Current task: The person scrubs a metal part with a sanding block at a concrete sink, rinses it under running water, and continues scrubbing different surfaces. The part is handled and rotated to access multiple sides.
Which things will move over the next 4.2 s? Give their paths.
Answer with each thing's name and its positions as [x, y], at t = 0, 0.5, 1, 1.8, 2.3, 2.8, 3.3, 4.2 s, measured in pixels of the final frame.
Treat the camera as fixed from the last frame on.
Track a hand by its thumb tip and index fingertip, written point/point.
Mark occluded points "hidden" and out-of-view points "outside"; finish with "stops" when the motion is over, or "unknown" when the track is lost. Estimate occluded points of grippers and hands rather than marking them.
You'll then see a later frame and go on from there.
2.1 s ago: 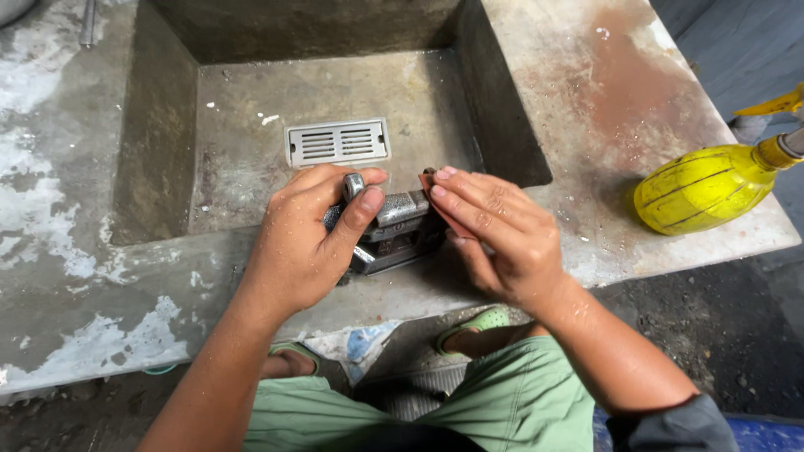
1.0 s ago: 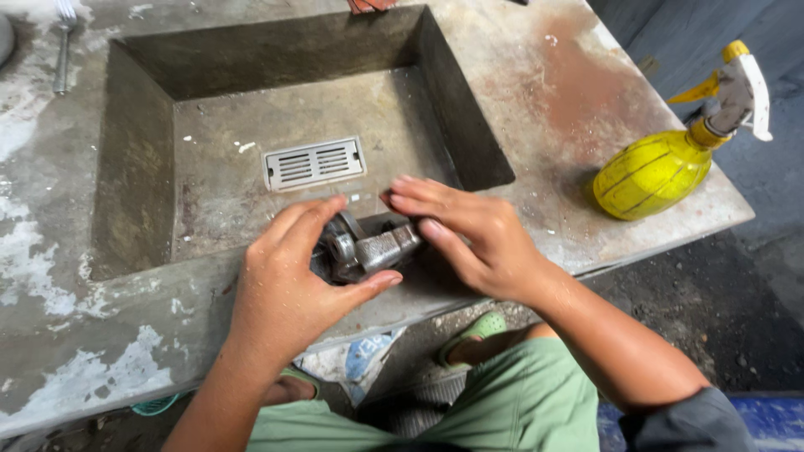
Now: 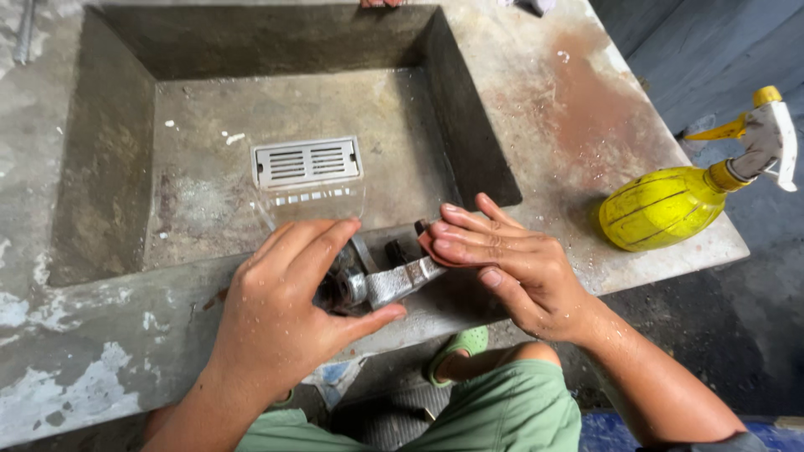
metal brake caliper: [377, 272] [373, 280] [370, 284] [366, 297] [379, 321] [372, 349] [382, 346] [407, 330]
reddish-brown sandpaper piece: [437, 252] [408, 253] [401, 250] [390, 325] [422, 336] [425, 329] [418, 329] [549, 297]
left hand: [395, 311]/[354, 225] [395, 314]/[356, 230] [397, 318]/[357, 233] [395, 331]/[348, 222] [385, 332]/[360, 249] [399, 385]/[386, 288] [398, 405]/[397, 281] [423, 403]/[407, 296]
right hand: [471, 264]/[431, 240] [452, 263]/[412, 238] [451, 264]/[410, 241] [435, 336]/[388, 303] [475, 342]/[427, 314] [458, 337]/[439, 298] [439, 341]/[424, 310] [571, 321]/[541, 282]

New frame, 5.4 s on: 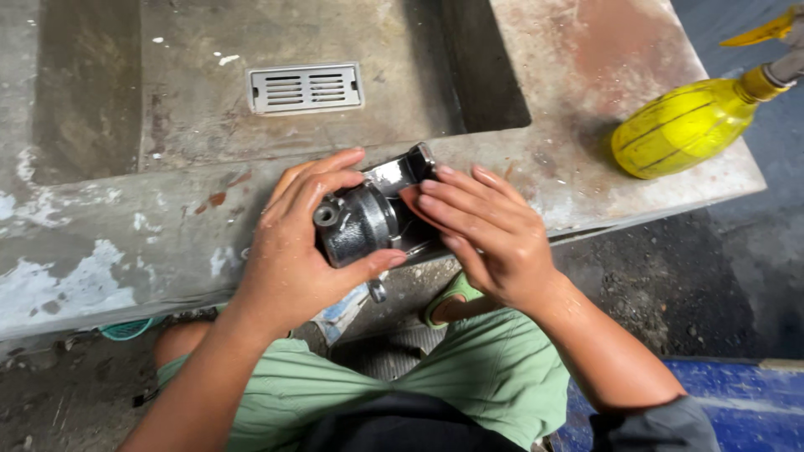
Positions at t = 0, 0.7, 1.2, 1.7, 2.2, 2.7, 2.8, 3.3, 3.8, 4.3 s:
metal brake caliper: [383, 213] [369, 218] [362, 210] [366, 212] stops
reddish-brown sandpaper piece: [418, 203] [401, 180] [387, 163] [377, 155] [375, 151] [376, 151] [390, 163] [395, 158] [401, 167] [398, 160]
left hand: [397, 256]/[357, 181] [367, 267]/[342, 188] [368, 262]/[343, 180] stops
right hand: [453, 234]/[434, 204] [431, 203]/[407, 173] [425, 192]/[395, 160] [421, 190]/[391, 155] [416, 185]/[386, 150] [419, 184]/[387, 149] [432, 194]/[402, 159] [430, 192]/[399, 152] [433, 205]/[406, 167] [426, 200]/[394, 162]

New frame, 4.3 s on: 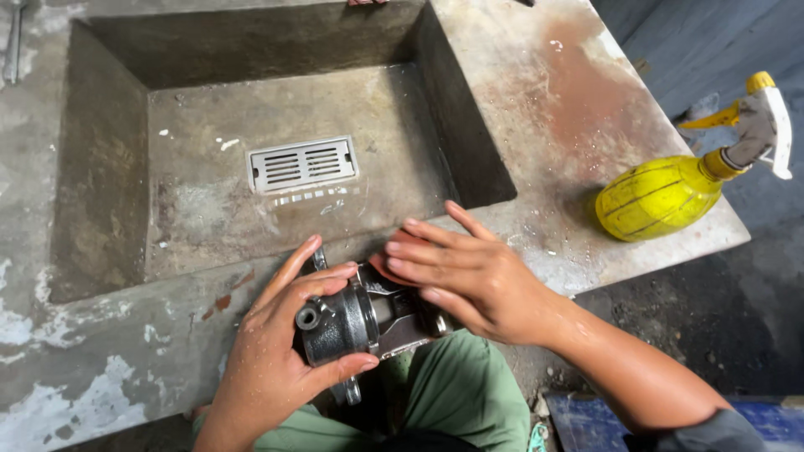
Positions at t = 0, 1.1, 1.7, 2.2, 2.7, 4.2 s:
reddish-brown sandpaper piece: [393, 260] [404, 260] [387, 238] [391, 242] [403, 254] [406, 266]
right hand: [423, 296]/[390, 264] [426, 298]/[397, 266] [414, 284]/[382, 254] [419, 285]/[389, 257] [432, 295]/[400, 267] [437, 296]/[405, 271]

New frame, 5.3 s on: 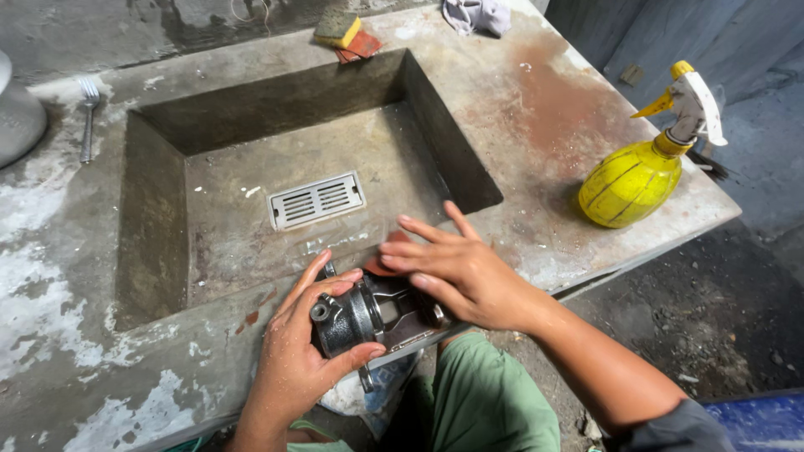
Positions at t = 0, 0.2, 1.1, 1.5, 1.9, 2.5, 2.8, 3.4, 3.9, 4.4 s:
reddish-brown sandpaper piece: [388, 257] [371, 261] [415, 256] [400, 258] [395, 264] [395, 267] [374, 257] [376, 252] [370, 257] [387, 265]
right hand: [417, 281]/[386, 263] [406, 278]/[376, 262] [444, 276]/[416, 250] [430, 279]/[400, 254] [428, 286]/[396, 274] [427, 287]/[397, 269] [413, 271]/[384, 258] [416, 268]/[385, 252] [408, 269]/[379, 257] [422, 284]/[394, 272]

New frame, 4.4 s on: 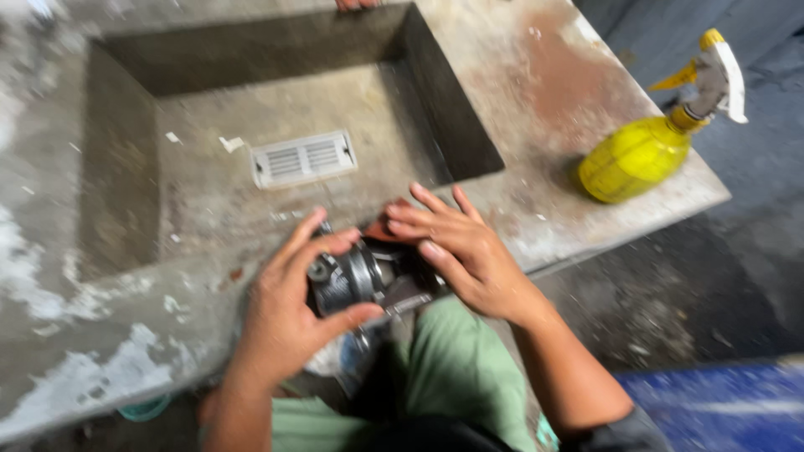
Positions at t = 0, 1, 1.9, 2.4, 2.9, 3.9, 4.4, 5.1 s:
right hand: [424, 246]/[395, 232] [425, 237]/[394, 219] [425, 241]/[393, 227] [425, 236]/[394, 222] stops

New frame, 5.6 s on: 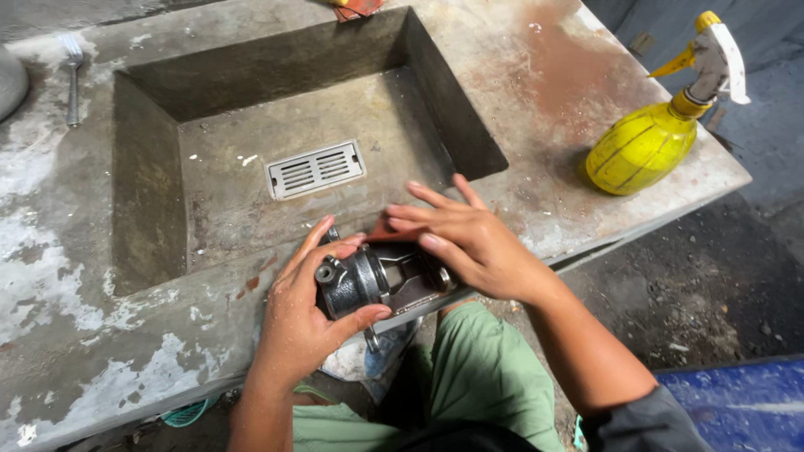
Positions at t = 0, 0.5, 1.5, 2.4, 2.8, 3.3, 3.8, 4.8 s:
reddish-brown sandpaper piece: [389, 232] [491, 170] [437, 233] [418, 238] [405, 248] [405, 248] [416, 266] [420, 261]
left hand: [390, 313]/[352, 254] [389, 314]/[351, 255] [389, 314]/[349, 254] [395, 300]/[343, 255] [398, 290]/[339, 259] stops
right hand: [428, 239]/[396, 228] [502, 188]/[479, 167] [469, 258]/[439, 239] [426, 283]/[404, 262] [420, 283]/[396, 261] [423, 286]/[397, 264] [429, 290]/[405, 273] [428, 294]/[410, 278]

